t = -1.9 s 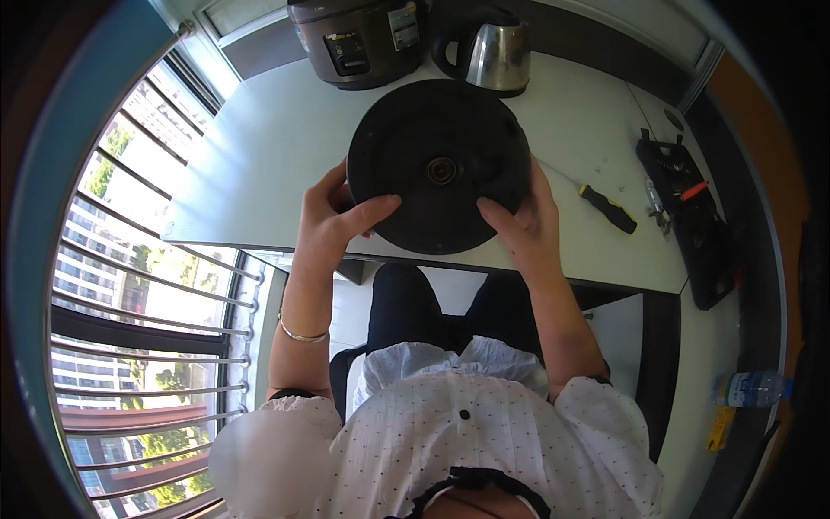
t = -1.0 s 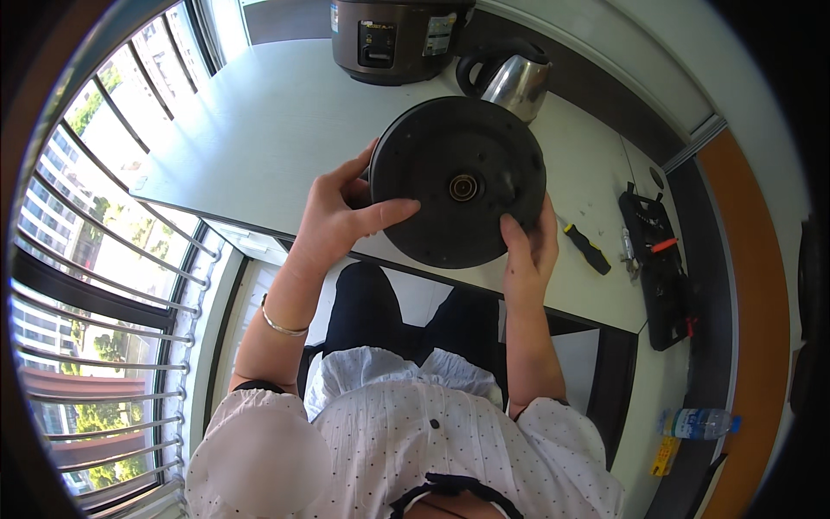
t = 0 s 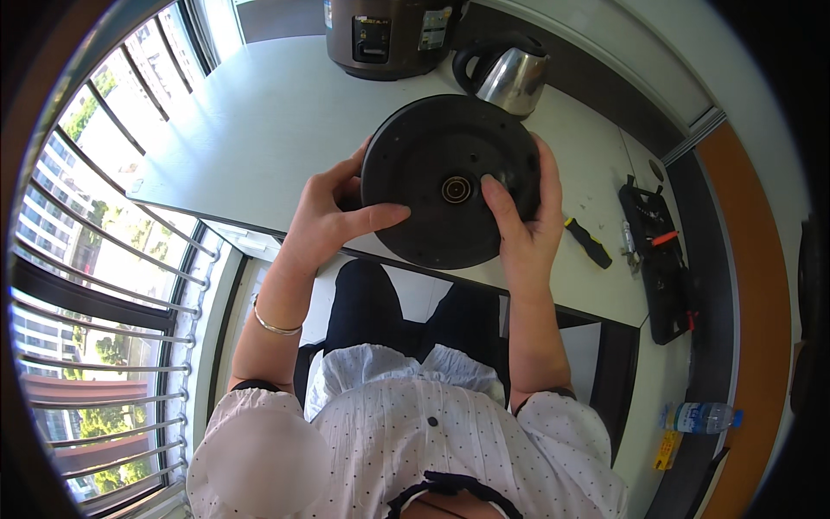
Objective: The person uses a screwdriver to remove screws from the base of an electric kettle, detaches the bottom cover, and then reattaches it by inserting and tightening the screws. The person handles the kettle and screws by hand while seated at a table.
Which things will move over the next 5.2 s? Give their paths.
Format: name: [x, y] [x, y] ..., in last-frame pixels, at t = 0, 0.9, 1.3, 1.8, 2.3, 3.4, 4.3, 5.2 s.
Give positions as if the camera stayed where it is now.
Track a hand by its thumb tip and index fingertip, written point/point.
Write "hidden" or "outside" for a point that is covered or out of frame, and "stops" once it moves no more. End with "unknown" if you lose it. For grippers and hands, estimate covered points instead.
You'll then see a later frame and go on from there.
small silver screw: hidden hidden hidden hidden [584, 207] [508, 163] [486, 158] [489, 161]
left hand: [400, 213]/[382, 146] [406, 201]/[381, 147] [409, 202]/[382, 146] [404, 204]/[390, 146] [392, 202]/[377, 174] [411, 209]/[386, 146] stops

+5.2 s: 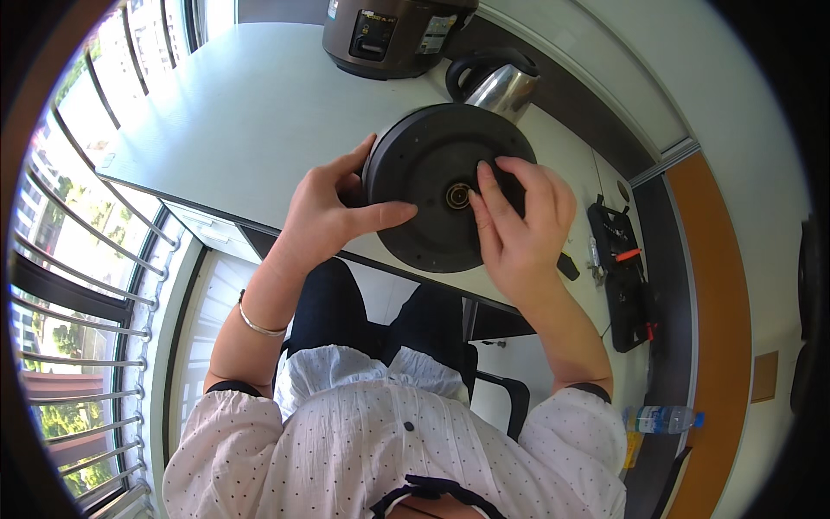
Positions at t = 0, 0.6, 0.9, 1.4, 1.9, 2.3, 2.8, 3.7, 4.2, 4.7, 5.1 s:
steel kettle with black round bottom cover: [450, 187] [451, 190] [449, 189] [450, 190] [449, 190] [448, 190] [437, 189] [430, 166] [432, 171] [440, 169] [439, 170]
black and yellow screwdriver: [563, 261] [563, 261] [563, 261] [563, 261] [563, 261] [563, 261] [563, 261] [545, 241] [569, 225] [575, 245] [597, 285]
small silver screw: [482, 172] [484, 174] [479, 170] [479, 173] [481, 169] [479, 174] [469, 153] stops
left hand: [405, 211]/[374, 146] [404, 214]/[375, 147] [402, 213]/[373, 146] [403, 214]/[374, 147] [403, 213]/[374, 145] [399, 215]/[375, 146] [388, 214]/[380, 156] [386, 191]/[365, 140] [390, 198]/[359, 137] [396, 195]/[363, 134] [398, 197]/[364, 134]
right hand: [478, 197]/[484, 172] [488, 182]/[497, 175] [481, 178]/[492, 175] [483, 182]/[493, 176] [479, 175]/[494, 169] [472, 179]/[494, 171] [542, 219]/[567, 209] [578, 269]/[581, 263] [601, 198]/[604, 193] [629, 233]/[632, 222] [674, 425]/[661, 379]

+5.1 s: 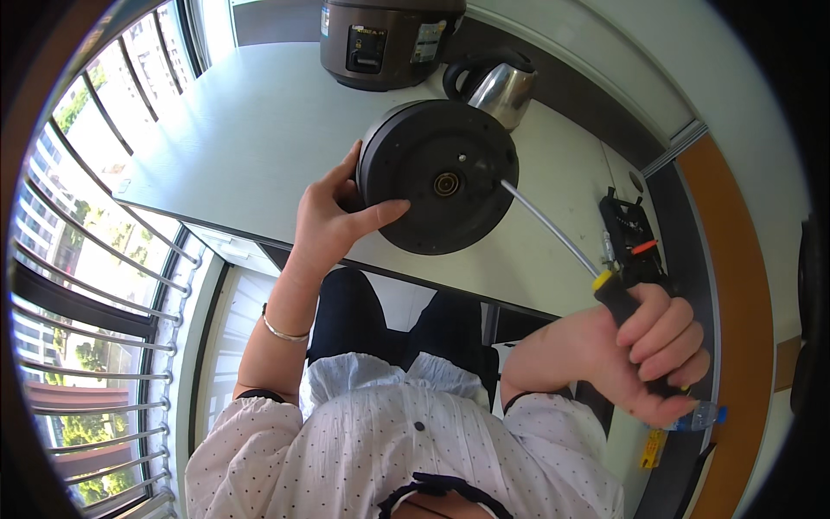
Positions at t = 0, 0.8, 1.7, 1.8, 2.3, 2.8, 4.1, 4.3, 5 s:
black and yellow screwdriver: [602, 280] [562, 260] [565, 259] [563, 257] [566, 259] [565, 258] [568, 256] [573, 255] [587, 256]
small silver screw: [462, 157] [462, 157] [462, 157] [462, 157] [462, 157] [461, 160] [472, 156] [475, 158] [481, 160]
left hand: [399, 207]/[364, 148] [397, 209]/[361, 149] [398, 209]/[362, 149] [398, 209]/[362, 149] [398, 208]/[362, 148] [397, 209]/[361, 151] [416, 213]/[367, 148] stops
right hand: [685, 425]/[670, 376] [641, 410]/[633, 361] [647, 410]/[636, 358] [646, 406]/[635, 355] [649, 410]/[637, 359] [652, 407]/[638, 358] [611, 345]/[645, 319] [628, 341]/[652, 311] [627, 337]/[669, 305]

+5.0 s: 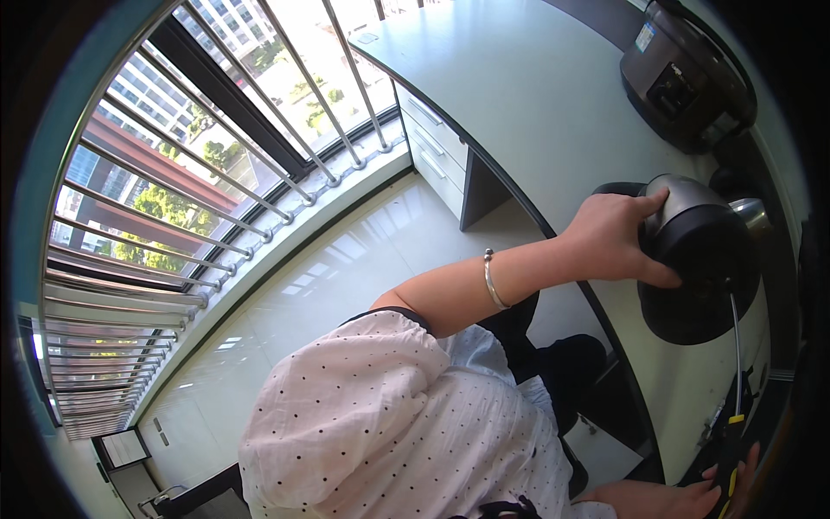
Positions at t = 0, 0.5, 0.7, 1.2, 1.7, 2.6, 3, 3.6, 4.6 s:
small silver screw: [728, 280] [706, 263] stops
left hand: [666, 286]/[654, 195] [658, 270]/[652, 186] stops
right hand: [714, 496]/[738, 494] [712, 475]/[726, 484] [680, 484]/[712, 483] [685, 471]/[717, 481] [677, 485]/[715, 491] [694, 471]/[723, 490] [684, 469]/[718, 490] [680, 472]/[709, 487] [671, 471]/[722, 491]

